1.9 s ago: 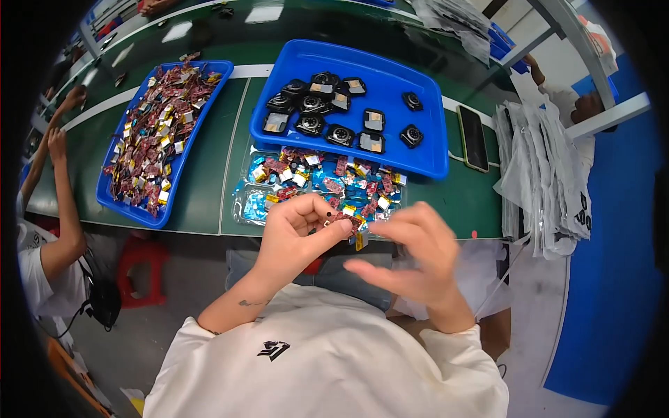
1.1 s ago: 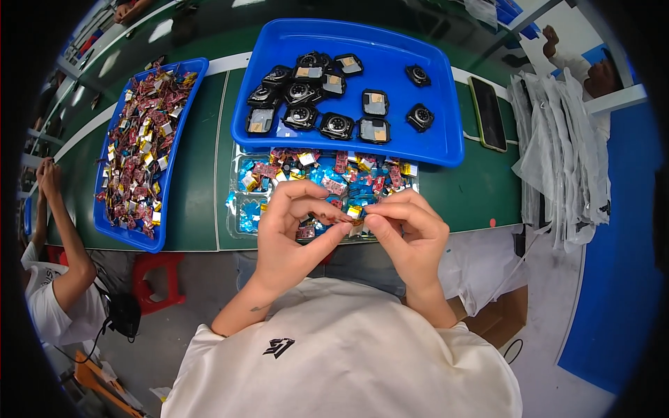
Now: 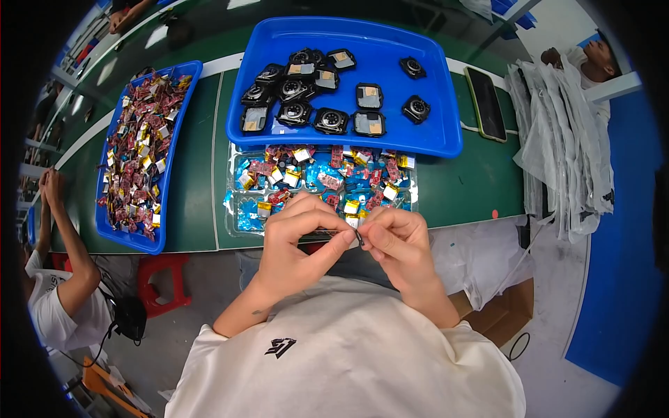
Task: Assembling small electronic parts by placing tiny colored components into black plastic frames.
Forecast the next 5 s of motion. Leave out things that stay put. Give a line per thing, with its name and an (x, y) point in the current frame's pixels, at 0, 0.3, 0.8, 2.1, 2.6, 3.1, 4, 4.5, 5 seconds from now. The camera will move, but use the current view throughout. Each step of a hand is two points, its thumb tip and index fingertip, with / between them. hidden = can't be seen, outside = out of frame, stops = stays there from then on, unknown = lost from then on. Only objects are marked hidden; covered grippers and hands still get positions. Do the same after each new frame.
red circuit board with battery: (347, 236) (326, 233) (326, 218) (314, 217) (304, 212) (304, 218) (320, 198) (322, 198) (334, 201)
black plastic watch frame: (369, 123) (369, 123) (369, 123) (369, 123) (369, 123) (369, 123) (358, 190) (359, 188) (361, 184)
left hand: (347, 235)/(343, 232) (339, 234)/(338, 229) (334, 220)/(336, 213) (332, 213)/(333, 206) (329, 205)/(330, 198) (333, 210)/(335, 204) (343, 194)/(345, 191) (339, 192)/(341, 188) (344, 197)/(346, 185)
right hand: (374, 229)/(363, 232) (369, 208)/(369, 201) (351, 220)/(350, 206) (341, 218)/(349, 215) (384, 172)/(386, 165) (394, 114)/(399, 108) (364, 191)/(363, 165) (361, 194)/(359, 175) (363, 188)/(365, 175)

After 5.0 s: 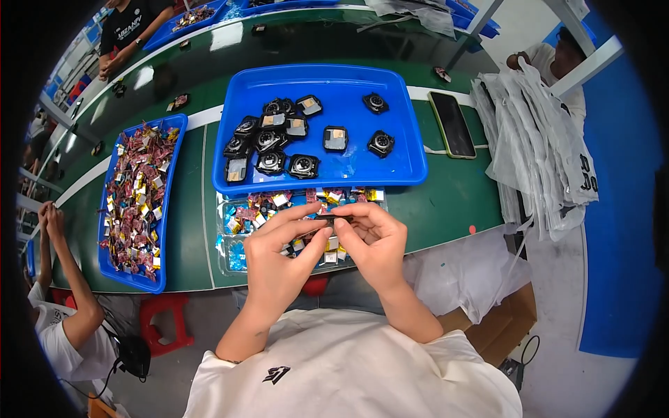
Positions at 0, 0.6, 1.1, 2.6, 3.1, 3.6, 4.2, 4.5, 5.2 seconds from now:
red circuit board with battery: (311, 236) (320, 226) (323, 230) (244, 70) stops
black plastic watch frame: (332, 218) (334, 221) (334, 222) hidden (208, 94) stops
red circuit board with battery: hidden hidden hidden hidden (367, 206) (355, 206) (326, 228) (325, 248) (316, 271)
left hand: (319, 231)/(320, 221) (316, 234)/(316, 229) (320, 227)/(317, 219) (244, 71)/(238, 79) (271, 161)/(270, 141) (280, 251)/(284, 245) (307, 239)/(309, 228) (309, 260)/(309, 253) (316, 275)/(311, 273)
right hand: (336, 222)/(336, 210) (332, 225)/(335, 211) (335, 228)/(336, 212) (384, 220)/(387, 214) (370, 219)/(375, 207) (361, 204)/(361, 202) (337, 222)/(332, 218) (339, 239)/(334, 235) (341, 264)/(339, 254)

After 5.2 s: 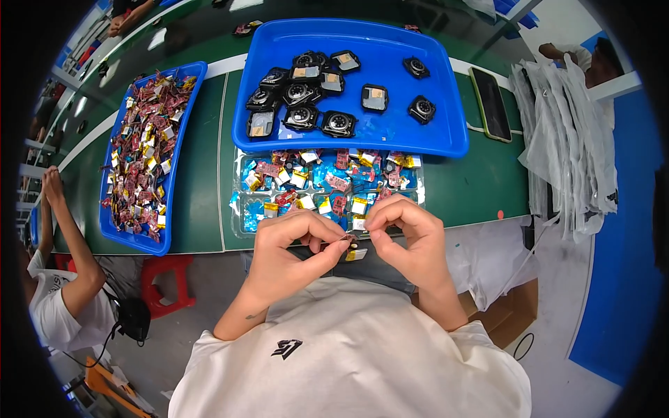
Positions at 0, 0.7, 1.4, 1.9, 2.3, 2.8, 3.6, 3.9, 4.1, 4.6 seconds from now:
red circuit board with battery: (343, 241) (323, 241) (321, 239) (318, 238) (323, 230) (316, 203) (323, 203) (330, 211) (355, 192) (354, 206)
black plastic watch frame: (421, 109) (421, 109) (421, 109) (420, 108) (421, 138) (355, 181) (354, 174) (371, 180) (371, 185) (369, 195)
left hand: (342, 245)/(337, 243) (346, 246)/(345, 237) (342, 241)/(344, 237) (341, 243)/(340, 240) (350, 231)/(348, 228) (344, 188)/(341, 188) (350, 188)/(350, 182) (345, 199)/(342, 186) (347, 204)/(347, 195) (349, 205)/(339, 193)
right hand: (370, 235)/(368, 224) (369, 237)/(369, 230) (381, 205)/(379, 195) (436, 116)/(424, 99) (414, 142)/(419, 107) (357, 190)/(358, 159) (369, 183)/(369, 165) (374, 181)/(381, 164) (366, 188)/(378, 174) (365, 204)/(381, 192)

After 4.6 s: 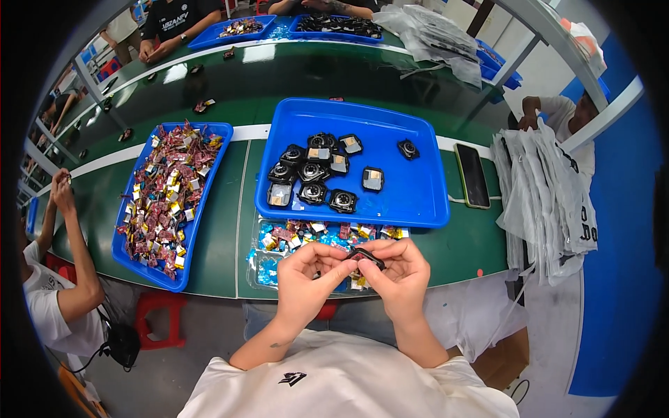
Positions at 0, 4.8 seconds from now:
red circuit board with battery: (354, 265) (388, 104)
black plastic watch frame: (367, 257) (385, 106)

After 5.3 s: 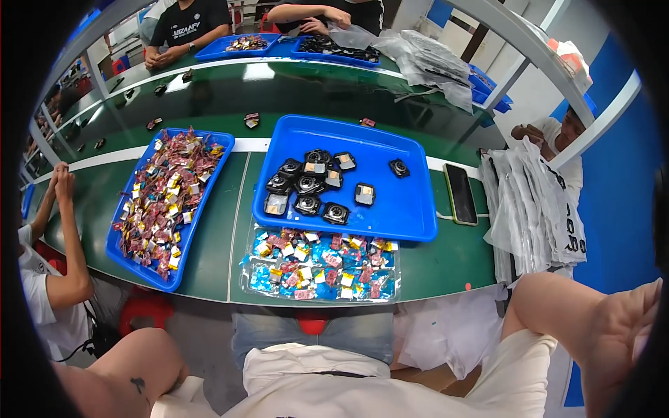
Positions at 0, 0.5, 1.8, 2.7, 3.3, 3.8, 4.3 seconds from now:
red circuit board with battery: hidden hidden hidden (336, 249) (321, 269) (310, 285) (314, 283)

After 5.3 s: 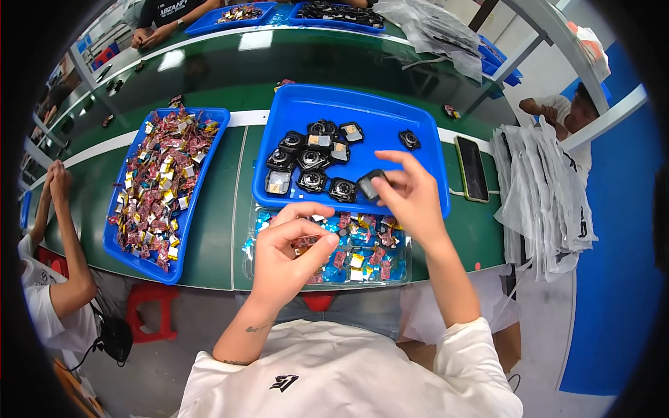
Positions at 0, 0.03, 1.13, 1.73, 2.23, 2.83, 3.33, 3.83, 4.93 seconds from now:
red circuit board with battery: (306, 242) (308, 241) (320, 245) (340, 241) (356, 234) (324, 81) (339, 94) (337, 84) hidden
black plastic watch frame: (372, 185) (369, 191) (350, 227) (354, 236) (369, 223) (315, 79) (333, 90) (332, 84) hidden
watch frame with circuit board attached: (451, 111) (451, 111) (451, 111) (451, 111) (451, 111) (451, 111) (415, 86) hidden hidden
left hand: (332, 241)/(331, 242) (334, 239)/(334, 239) (342, 236)/(344, 229) (333, 246)/(335, 239) (360, 230)/(357, 220) (325, 78)/(324, 78) (337, 88)/(327, 90) (298, 58)/(295, 60) (231, 219)/(235, 221)
right hand: (376, 181)/(376, 163) (374, 188)/(372, 168) (354, 233)/(356, 217) (353, 238)/(362, 230) (373, 225)/(384, 219) (451, 163)/(453, 158) (397, 108)/(410, 97) (450, 123)/(467, 116) (465, 171)/(465, 171)

